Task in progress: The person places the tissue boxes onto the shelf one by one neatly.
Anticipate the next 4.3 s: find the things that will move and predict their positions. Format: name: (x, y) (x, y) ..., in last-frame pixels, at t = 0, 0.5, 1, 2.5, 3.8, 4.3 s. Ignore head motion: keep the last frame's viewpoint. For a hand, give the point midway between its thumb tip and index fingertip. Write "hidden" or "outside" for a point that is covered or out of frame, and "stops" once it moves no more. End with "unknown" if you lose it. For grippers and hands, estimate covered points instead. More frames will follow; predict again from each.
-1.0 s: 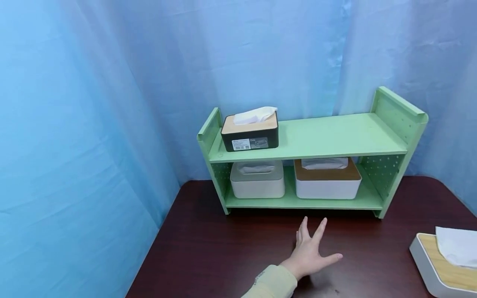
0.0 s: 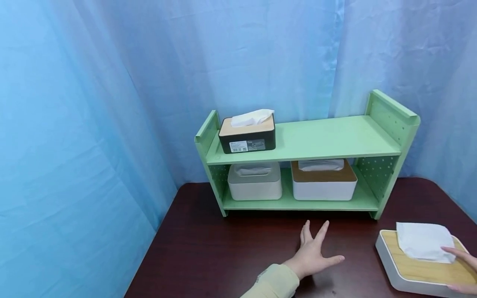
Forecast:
white tissue box with light bamboo lid: (425, 259) (403, 255) (373, 250) (322, 240) (314, 236) (320, 193)
left hand: (338, 236) (342, 241) (344, 245) (308, 245) (298, 240) (299, 205)
right hand: (442, 262) (416, 252) (385, 246) (339, 241) (333, 238) (345, 200)

